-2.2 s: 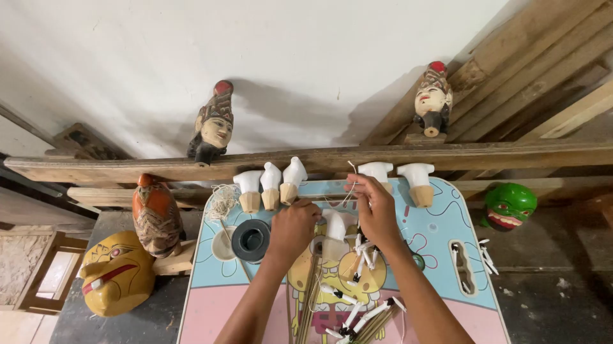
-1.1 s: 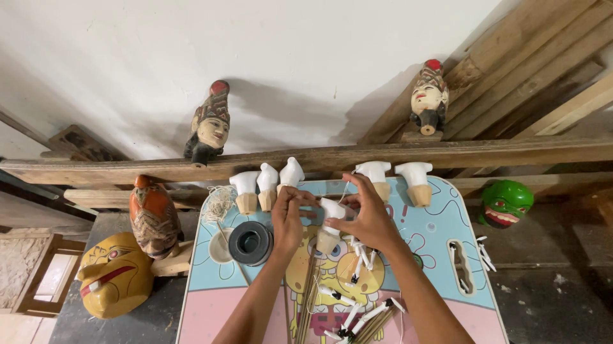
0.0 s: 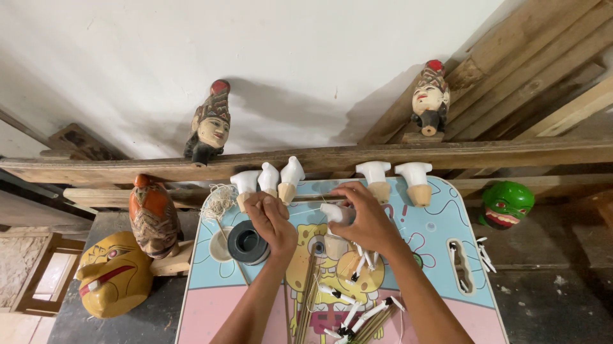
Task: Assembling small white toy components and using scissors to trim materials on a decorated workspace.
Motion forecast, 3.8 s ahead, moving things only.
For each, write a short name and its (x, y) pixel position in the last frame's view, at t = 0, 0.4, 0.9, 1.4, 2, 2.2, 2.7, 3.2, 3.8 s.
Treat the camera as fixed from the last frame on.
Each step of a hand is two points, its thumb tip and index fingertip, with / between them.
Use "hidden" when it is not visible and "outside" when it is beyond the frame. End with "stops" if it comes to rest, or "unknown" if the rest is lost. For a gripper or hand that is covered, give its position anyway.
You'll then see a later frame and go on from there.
white wooden puppet torso: (336, 225) (334, 226) (334, 229) (333, 227) (335, 212) (335, 215) (327, 227) (331, 232) (339, 222)
white and black jointed puppet arm: (364, 259) (364, 259) (364, 259) (364, 259) (363, 250) (357, 236) (333, 203) (348, 209) (344, 239)
piece of white string: (306, 211) (325, 214) (327, 204) (328, 201) (326, 201) (327, 198) hidden hidden (332, 201)
left hand: (263, 200)/(271, 201) (321, 209)/(327, 216) (328, 205)/(330, 202) (329, 206)/(324, 199) (356, 242)/(353, 242) (351, 235)/(351, 229) (321, 206)/(321, 201) (333, 215)/(334, 210) (335, 234)/(338, 236)
right hand: (330, 229)/(331, 196) (330, 222)/(326, 193) (335, 208)/(330, 203) (339, 199)/(335, 198) (341, 197)/(335, 197) (344, 195)/(339, 195) (349, 193)/(343, 193) stops

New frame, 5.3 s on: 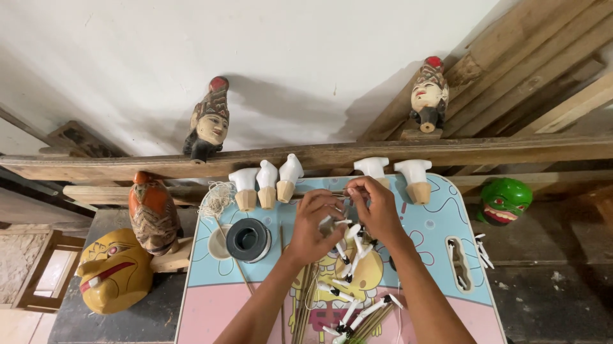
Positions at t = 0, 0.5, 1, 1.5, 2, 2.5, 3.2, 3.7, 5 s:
white and black jointed puppet arm: (341, 225) (323, 207) (325, 211) (329, 220) (323, 199) (314, 193) (309, 190) (307, 189) (315, 195)
piece of white string: (340, 195) (337, 196) (336, 196) (339, 198) (337, 198) (332, 200) (327, 199) stops
left hand: (345, 222)/(344, 221) (307, 203)/(299, 212) (306, 212)/(316, 205) (331, 221)/(338, 215) (321, 203)/(323, 198) (315, 197)/(316, 197) (313, 192)/(311, 192) (309, 191)/(309, 192) (314, 194)/(324, 189)
right hand: (352, 187)/(347, 189) (351, 186)/(346, 188) (350, 187)/(345, 190) (349, 187)/(345, 189) (352, 186)/(346, 188) (343, 192)/(340, 193) (337, 197)/(336, 195) (331, 200)/(329, 200) (334, 194)/(331, 192)

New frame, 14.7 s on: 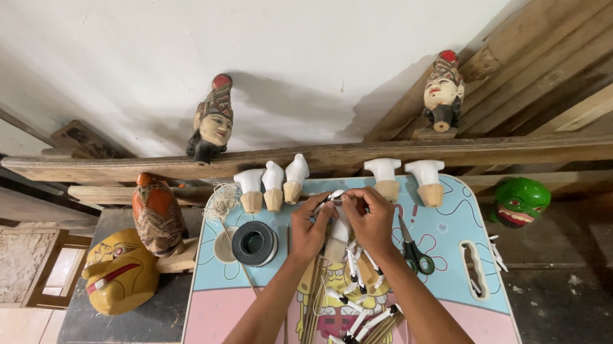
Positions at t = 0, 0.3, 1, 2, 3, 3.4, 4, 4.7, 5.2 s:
white and black jointed puppet arm: (330, 198) (330, 197) (330, 197) (332, 215) (328, 231) (329, 234) (326, 239) (319, 237) (325, 219)
piece of white string: (338, 201) (338, 200) (337, 200) (339, 199) (321, 198) (319, 200) (313, 206) (314, 199) (326, 195)
left hand: (329, 199)/(336, 189) (329, 200)/(334, 190) (329, 200)/(334, 191) (331, 206)/(335, 192) (303, 191)/(309, 194) (285, 190)/(289, 193) (270, 192)/(274, 194) (279, 190)/(272, 180) (340, 208)/(340, 207)
right hand: (345, 194)/(343, 195) (342, 195)/(341, 193) (342, 195)/(344, 191) (345, 188)/(347, 184) (333, 205)/(337, 189) (334, 206)/(330, 192) (335, 213)/(329, 207) (335, 208)/(331, 210) (341, 200)/(334, 199)

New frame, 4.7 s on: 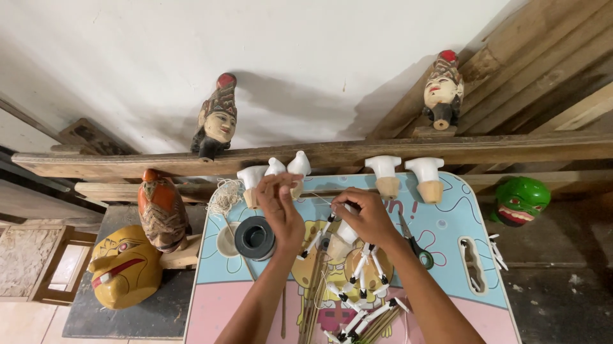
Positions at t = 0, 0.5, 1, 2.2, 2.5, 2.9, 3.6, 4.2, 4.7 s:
white and black jointed puppet arm: (321, 232) (326, 215) (322, 217) (319, 228) (320, 229) (325, 225) (323, 221) stops
piece of white string: (316, 195) (327, 191) (330, 181) (326, 192) (327, 197) (326, 195) (328, 191) (328, 190) (324, 194)
left hand: (281, 185)/(275, 176) (341, 204)/(341, 202) (338, 202)/(342, 195) (311, 187)/(315, 186) (305, 187)/(313, 186) (314, 200)/(312, 187) (312, 193)/(311, 185) (309, 189)/(311, 188) (285, 189)/(292, 187)
right hand: (336, 204)/(332, 206) (343, 196)/(335, 195) (344, 192)/(340, 193) (340, 199)/(336, 201) (344, 202)/(339, 204) (344, 200)/(339, 203) (345, 195)/(341, 198) stops

